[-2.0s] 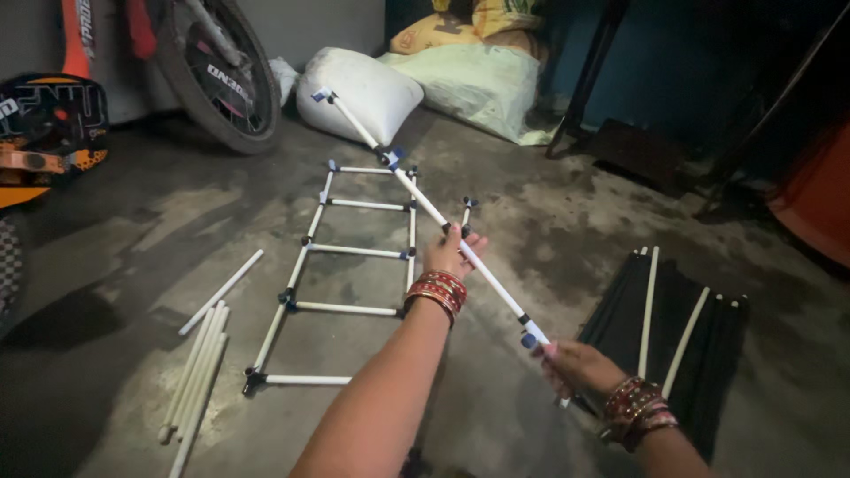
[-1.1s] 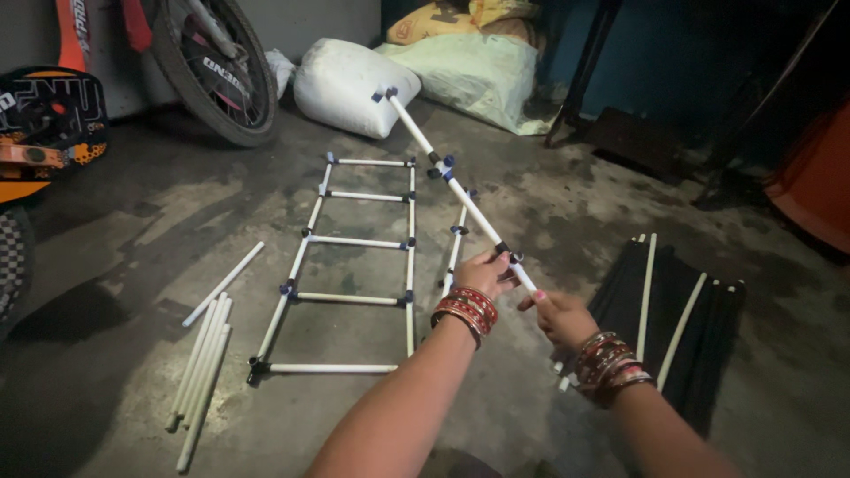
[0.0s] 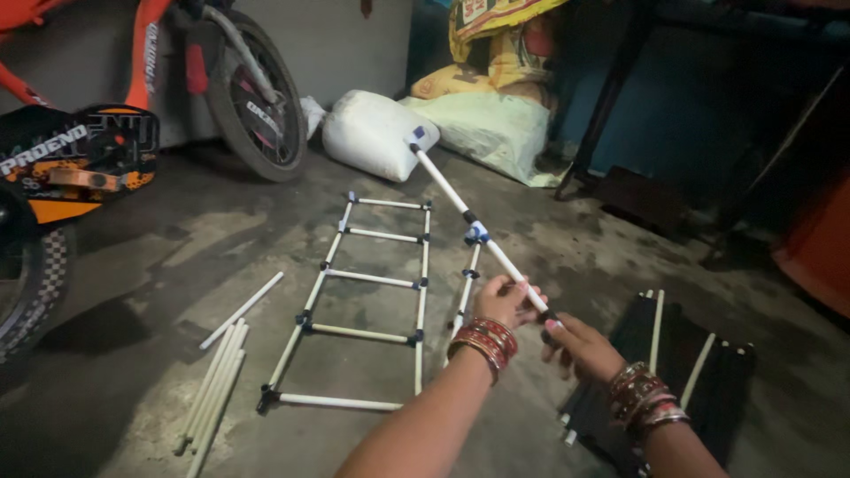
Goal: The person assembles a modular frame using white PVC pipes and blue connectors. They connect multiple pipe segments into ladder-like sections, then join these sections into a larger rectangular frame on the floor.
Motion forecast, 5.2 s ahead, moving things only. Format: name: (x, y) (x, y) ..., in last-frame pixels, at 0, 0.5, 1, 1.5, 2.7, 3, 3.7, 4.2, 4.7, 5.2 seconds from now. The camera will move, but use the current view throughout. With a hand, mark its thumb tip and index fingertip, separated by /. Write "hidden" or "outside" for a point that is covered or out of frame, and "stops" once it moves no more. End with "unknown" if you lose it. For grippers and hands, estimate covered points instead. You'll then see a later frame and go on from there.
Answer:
long white pipe rail with connectors: (551, 319) (578, 370) (590, 384) (595, 376) (600, 378) (594, 363) (580, 373) (601, 358) stops
left hand: (523, 284)/(526, 280) (448, 240)/(451, 242) (406, 225)/(399, 216) (403, 226)/(399, 239) (411, 234)/(406, 239) (458, 262)/(454, 262) (502, 280)/(508, 279) (561, 305)/(556, 305) (479, 228)/(474, 193) (485, 230)/(483, 216)
right hand: (551, 324)/(547, 332) (586, 363)/(570, 383) (586, 376)/(578, 398) (593, 373)/(588, 388) (591, 378)/(598, 381) (589, 361)/(587, 374) (575, 369)/(568, 384) (572, 295)/(569, 329) (578, 320)/(565, 354) (571, 331)/(562, 350)

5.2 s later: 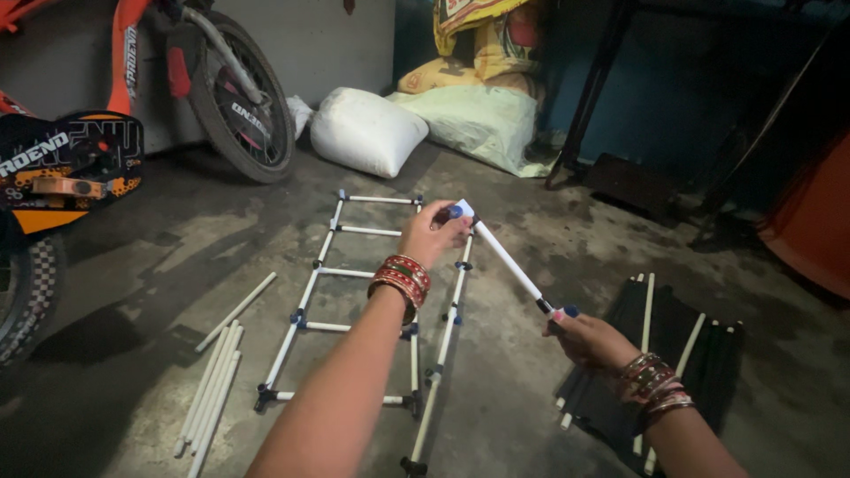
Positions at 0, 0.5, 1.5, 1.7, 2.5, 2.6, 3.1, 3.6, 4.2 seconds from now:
long white pipe rail with connectors: (584, 343) (587, 341) (584, 348) (585, 345) (591, 352) (579, 342) (534, 302) (524, 297) (538, 307)
left hand: (466, 219)/(465, 205) (472, 218)/(471, 211) (465, 228)/(463, 228) (453, 229)/(454, 225) (417, 240)/(426, 244) (396, 237)/(407, 240) (439, 268)/(443, 267) (519, 309)/(519, 309) (489, 329)/(471, 315)
right hand: (557, 316)/(549, 335) (556, 324)/(559, 338) (555, 335)/(556, 344) (557, 332)/(558, 343) (589, 336)/(588, 339) (615, 329)/(602, 357) (582, 333)/(582, 360) (566, 336)/(570, 366) (572, 351)/(565, 377)

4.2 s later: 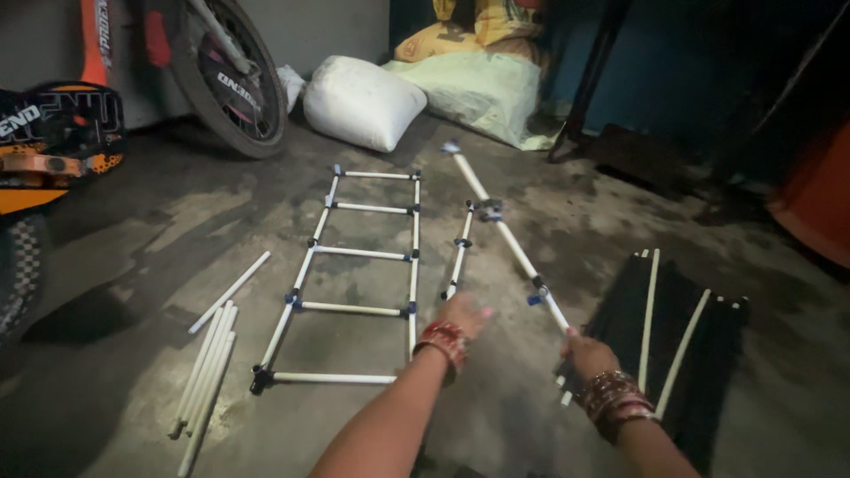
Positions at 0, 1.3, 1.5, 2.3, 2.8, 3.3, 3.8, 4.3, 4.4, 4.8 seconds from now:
long white pipe rail with connectors: (539, 287) (546, 323) stops
long white pipe rail with connectors: (450, 291) (451, 288) (455, 279) (549, 270) (534, 280) (544, 286) (537, 288) (535, 292) (531, 296) (520, 298)
short white pipe with black end connector: hidden (428, 408) (440, 389) (435, 379) (380, 353) (384, 379) (382, 371) hidden hidden hidden
blue and black pipe connector: hidden (441, 347) (446, 335) (473, 340) hidden hidden hidden hidden hidden hidden
left hand: (489, 309)/(471, 295) (442, 364)/(431, 356) (448, 349)/(442, 343) (466, 356)/(470, 342) (493, 309)/(494, 287) (508, 309)/(515, 301) (514, 300)/(516, 296) (516, 305)/(520, 308) (514, 308)/(518, 312) (528, 296)/(529, 293)
right hand: (573, 330)/(565, 355) (563, 376)/(566, 368) (560, 372)/(559, 378) (561, 268)/(557, 266) (547, 275)/(538, 272) (563, 277)/(552, 272) (554, 280)/(542, 275) (555, 282)/(539, 273) (564, 278)/(553, 265) (557, 272)/(551, 269)

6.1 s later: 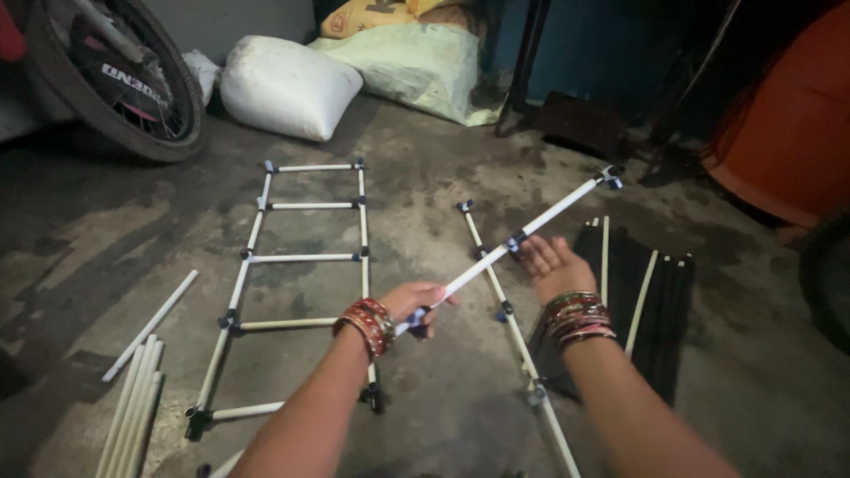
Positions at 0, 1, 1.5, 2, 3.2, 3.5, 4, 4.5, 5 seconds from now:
long white pipe rail with connectors: (422, 311) (393, 303) (394, 215) (413, 214) (367, 252) (382, 269) (389, 265) (334, 272) (302, 272)
short white pipe with black end connector: (232, 461) (336, 440) (385, 431) (429, 422) (399, 405) (399, 405) (399, 405) (399, 405) (428, 374)
blue and black pipe connector: hidden hidden (395, 353) (428, 336) (395, 348) stops
left hand: (443, 290)/(455, 302) (412, 276)/(423, 287) (388, 183)/(402, 189) (409, 198)/(415, 200) (369, 251)/(371, 248) (369, 249)/(379, 249) (377, 238)/(388, 242) (318, 251)/(322, 248) (279, 255)/(284, 251)
right hand: (561, 241)/(553, 238) (575, 243)/(556, 246) (403, 333)/(395, 330) (411, 324)/(407, 325) (422, 321)/(408, 324) (407, 327)/(400, 328) (411, 319)/(394, 328) (413, 379)/(426, 362) (428, 365)/(430, 354)

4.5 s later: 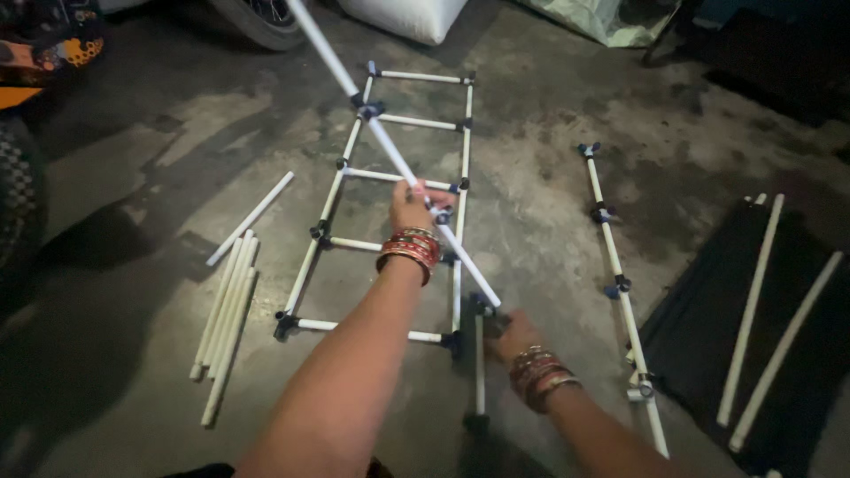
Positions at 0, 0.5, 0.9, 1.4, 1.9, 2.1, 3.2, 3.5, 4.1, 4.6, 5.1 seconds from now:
long white pipe rail with connectors: (433, 210) (401, 204) (404, 208) (395, 222) (393, 223) (393, 220) (421, 210) (433, 194) (428, 216) (403, 234) (404, 226)
short white pipe with black end connector: (479, 369) (521, 345) (524, 346) (524, 344) hidden hidden (530, 345) (530, 345) (530, 345) (537, 333) (540, 330)
blue and black pipe connector: (482, 307) (482, 307) (482, 307) (482, 307) (486, 294) (495, 290) (518, 283) (518, 281) (518, 285) (495, 290) (494, 287)
left hand: (420, 184)/(424, 181) (380, 181)/(384, 178) (383, 184)/(386, 179) (373, 198)/(380, 200) (369, 201)/(376, 203) (370, 200)/(375, 201) (399, 185)/(401, 184) (411, 168)/(416, 167) (424, 195)/(413, 189) (393, 220)/(382, 213) (394, 212)/(386, 207)
right hand: (493, 338)/(509, 323) (512, 328)/(516, 317) (510, 333)/(511, 323) (508, 340)/(519, 326) (483, 302)/(490, 292) (492, 298)/(496, 287) (514, 283)/(520, 278) (521, 279)/(518, 280) (527, 313)/(545, 288) (538, 339)/(544, 331) (539, 333)/(544, 323)

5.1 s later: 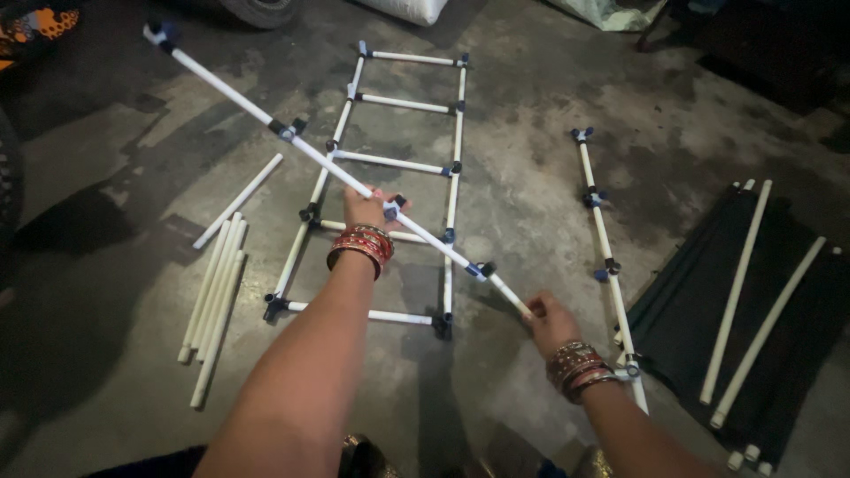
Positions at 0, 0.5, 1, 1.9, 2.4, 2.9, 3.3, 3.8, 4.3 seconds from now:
long white pipe rail with connectors: (390, 208) (394, 205) (394, 205) (396, 205) (394, 202) (398, 187) (440, 188) (444, 184) (486, 185)
short white pipe with black end connector: (526, 312) (526, 310) (531, 310) (531, 312) (536, 306) (526, 318) (547, 339) (558, 329) (535, 359)
blue and black pipe connector: (481, 270) (486, 263) (485, 268) (489, 263) (490, 267) (489, 271) (514, 286) (520, 282) (517, 299)
left hand: (380, 194)/(371, 189) (381, 189)/(373, 185) (381, 188)/(374, 184) (385, 187)/(375, 184) (382, 186)/(375, 182) (392, 167)/(384, 161) (434, 167)/(428, 162) (440, 166)/(432, 162) (482, 163)/(482, 160)
right hand: (526, 315)/(530, 306) (526, 314)/(531, 305) (531, 309)/(531, 298) (531, 312)/(529, 302) (532, 303)/(530, 296) (534, 320)/(522, 324) (528, 313)/(520, 314) (533, 309)/(534, 302) (524, 297)/(519, 290)

